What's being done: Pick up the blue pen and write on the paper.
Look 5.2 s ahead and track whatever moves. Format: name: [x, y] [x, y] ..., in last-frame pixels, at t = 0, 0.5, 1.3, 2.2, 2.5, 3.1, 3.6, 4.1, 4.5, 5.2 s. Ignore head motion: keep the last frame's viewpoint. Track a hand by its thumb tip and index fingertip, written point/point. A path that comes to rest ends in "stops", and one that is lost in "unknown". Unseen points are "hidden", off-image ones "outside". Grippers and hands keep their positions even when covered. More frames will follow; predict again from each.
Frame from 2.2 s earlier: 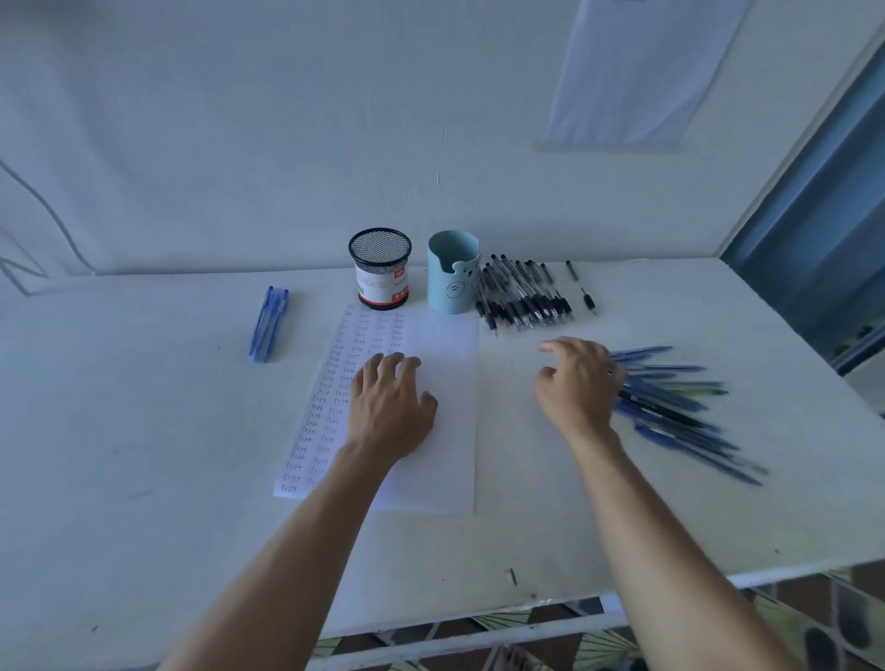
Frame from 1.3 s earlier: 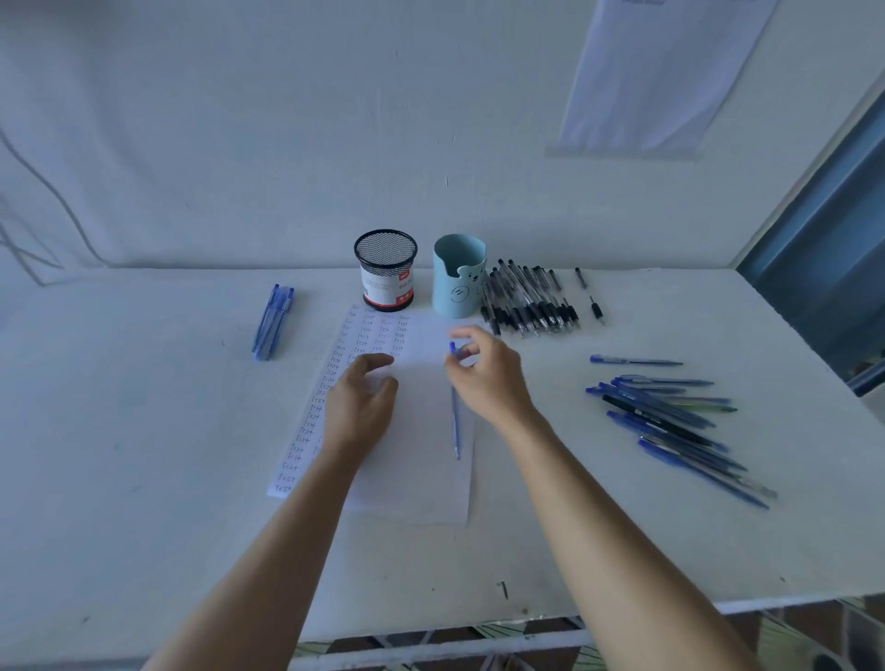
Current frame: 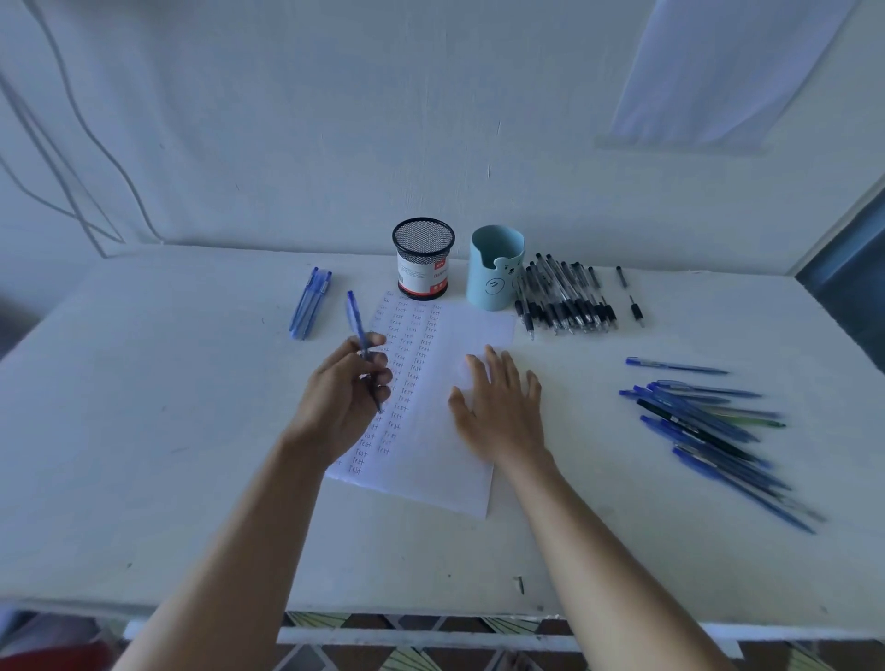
blue ballpoint pen: [364, 349] [352, 384] [328, 413] [337, 413] [340, 415] [346, 417] [347, 416] [359, 403] [363, 406] [341, 310]
left hand: [376, 366]/[387, 348] [311, 339]/[338, 395] [359, 431]/[338, 426] [360, 435]/[336, 423] [357, 433]/[339, 423] [365, 436]/[343, 426] [363, 435]/[346, 426] [358, 365]/[378, 381] [371, 366]/[376, 387] [332, 319]/[338, 312]

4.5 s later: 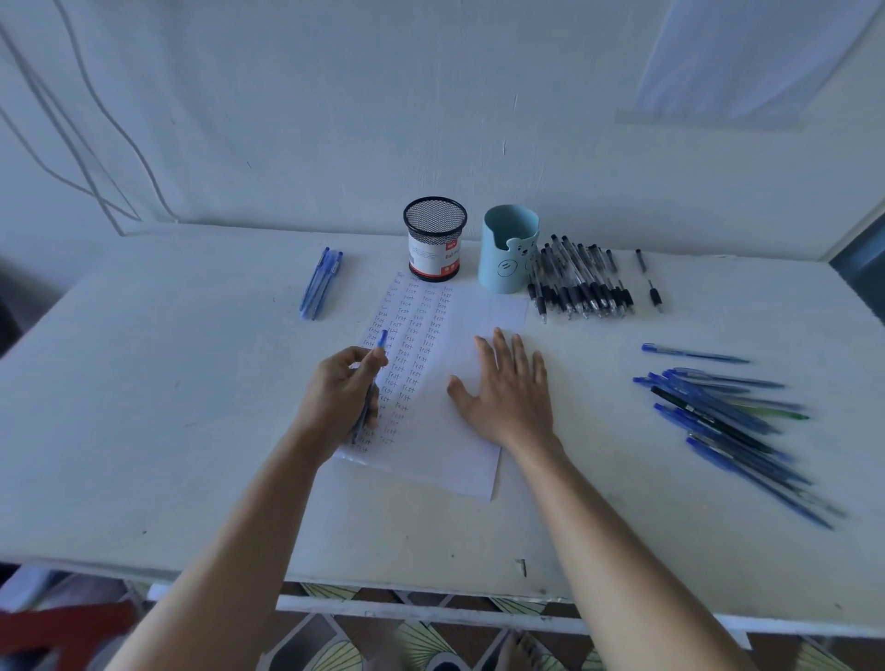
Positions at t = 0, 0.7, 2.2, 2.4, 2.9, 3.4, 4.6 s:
blue ballpoint pen: [369, 386] [351, 289] [336, 288] stops
blue ballpoint pen: [696, 354] [696, 354] [695, 353] [682, 341] [490, 390] [458, 413] [375, 347]
left hand: [379, 347]/[384, 367] [342, 299]/[348, 292] [453, 363]/[445, 339] [454, 363]/[446, 341] [434, 356]/[441, 327] [467, 365]/[434, 380] [343, 302]/[350, 344]
right hand: [455, 375]/[483, 333] [453, 375]/[481, 335] [668, 369]/[650, 360] [666, 344]/[646, 333] [487, 353]/[477, 344] [500, 355]/[495, 346] [470, 379]/[485, 337]

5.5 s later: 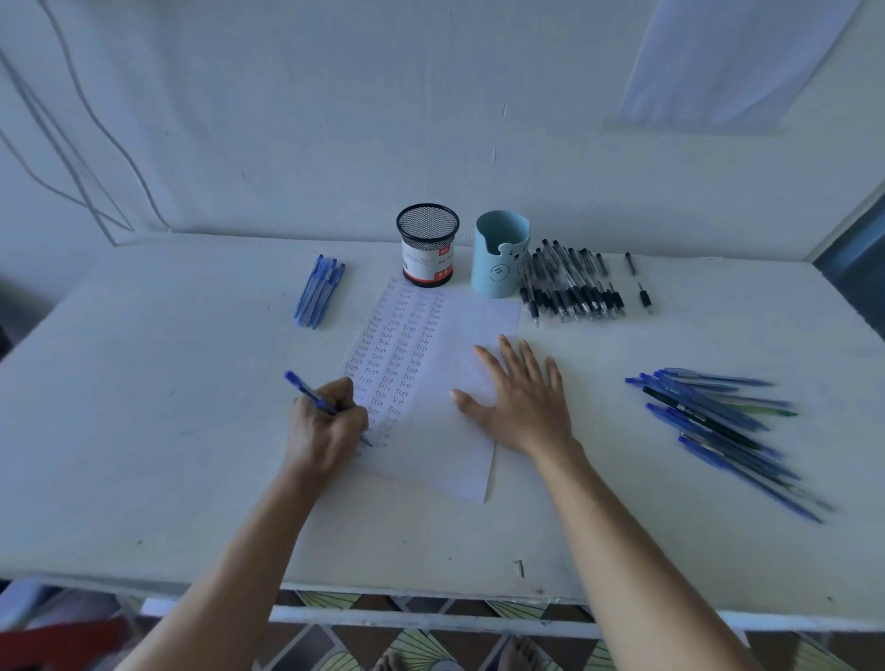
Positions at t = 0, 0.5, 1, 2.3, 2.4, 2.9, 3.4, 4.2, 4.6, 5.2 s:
blue ballpoint pen: [328, 407] [336, 408] [339, 410] [333, 403] [328, 395] [355, 390] [378, 329] [330, 291] [334, 301] [334, 301]
left hand: [356, 425]/[332, 420] [355, 432]/[337, 420] [359, 429]/[338, 418] [362, 422]/[353, 417] [362, 384]/[362, 380] [359, 350]/[381, 360] [385, 315]/[397, 312] [334, 297]/[337, 298] [443, 356]/[449, 336] [461, 368]/[455, 346]
right hand: [457, 389]/[480, 342] [457, 390]/[480, 343] [457, 390]/[481, 342] [458, 389]/[481, 342] [458, 388]/[481, 342] [457, 389]/[481, 342] [462, 380]/[480, 345] [460, 377]/[481, 343] [484, 367]/[481, 342] [697, 376]/[681, 358]

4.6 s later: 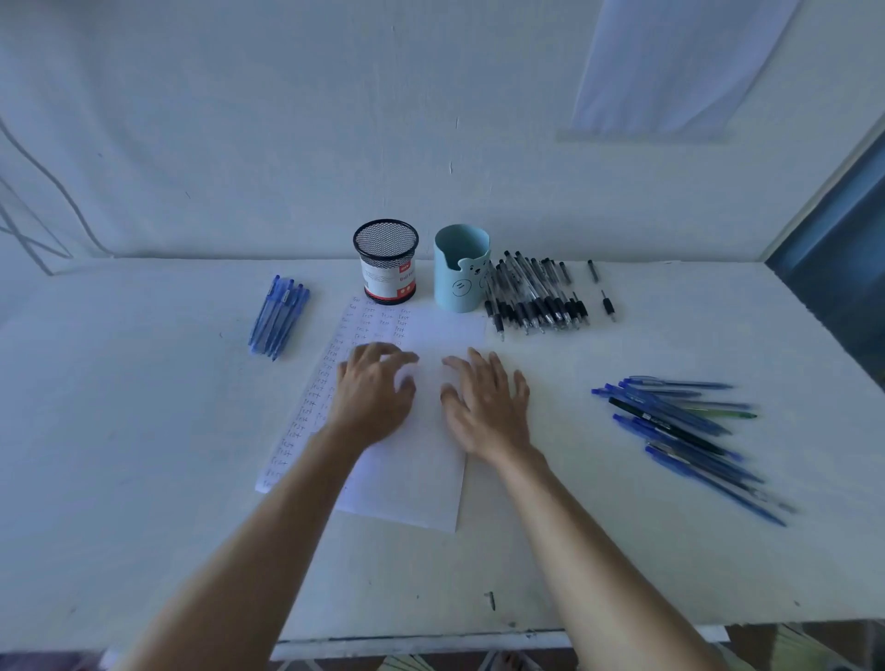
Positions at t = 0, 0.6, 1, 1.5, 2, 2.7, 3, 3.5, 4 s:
blue ballpoint pen: [680, 382] [678, 382] [640, 356] [439, 437] [435, 434] [347, 375] [315, 402] [291, 435] [291, 439]
left hand: [406, 377]/[413, 356] [424, 390]/[419, 366] [424, 390]/[419, 366] [378, 377]/[395, 358] [453, 399]/[416, 403] [311, 327]/[326, 380] [335, 360]/[360, 359] [348, 430]/[327, 442] [312, 465]/[289, 458]
right hand: [449, 387]/[445, 360] [660, 383]/[645, 366] [623, 348]/[617, 343] [426, 402]/[436, 380] [483, 390]/[478, 363] [435, 417]/[452, 365] [428, 416]/[451, 365] [409, 417]/[449, 361] [410, 417]/[448, 362]

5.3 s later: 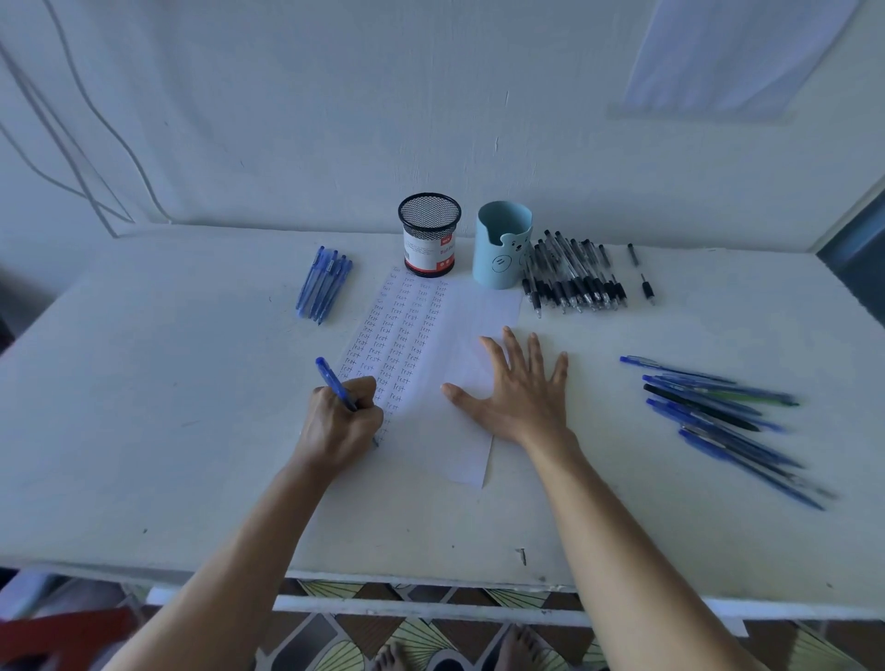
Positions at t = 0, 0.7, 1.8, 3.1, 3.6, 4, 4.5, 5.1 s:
blue ballpoint pen: [347, 400] [336, 376] [375, 316] [337, 289] stops
blue ballpoint pen: [676, 369] [676, 369] [676, 369] [676, 369] [676, 369] [671, 365] [479, 388] [461, 404]
left hand: [364, 425]/[347, 412] [374, 378]/[366, 374] [368, 311]/[383, 305] [420, 347]/[417, 338] [439, 353]/[423, 336] [438, 353]/[423, 335] [433, 351]/[424, 333] [473, 413]/[439, 391]
right hand: [448, 384]/[485, 335] [448, 383]/[486, 335] [455, 379]/[479, 331] [475, 366]/[481, 331] [573, 353]/[556, 338] [633, 355]/[621, 350] [483, 341]/[480, 337] [510, 373]/[494, 347]

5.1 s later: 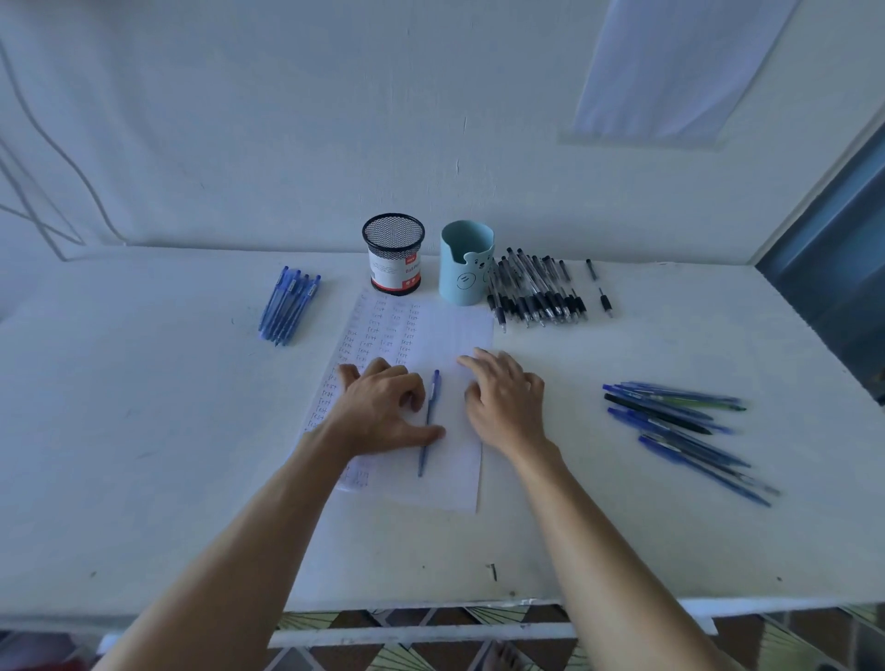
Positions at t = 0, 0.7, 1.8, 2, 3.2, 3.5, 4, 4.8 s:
blue ballpoint pen: [429, 422] [364, 347] [345, 327] [360, 329] [386, 305] [390, 308] [395, 309] [402, 310]
white paper sheet with handwriting: [404, 393] [404, 377] [353, 429] [347, 447] [357, 445] stops
left hand: [442, 430]/[408, 410] [340, 311]/[372, 343] [351, 296]/[385, 329] [377, 307]/[395, 327] [398, 330]/[393, 325] [396, 332]/[392, 324] [398, 332]/[395, 326] [407, 333]/[400, 327]
right hand: [477, 388]/[461, 363] [451, 391]/[451, 350] [397, 443]/[392, 411] [410, 418]/[402, 411] [442, 374]/[432, 350] stops

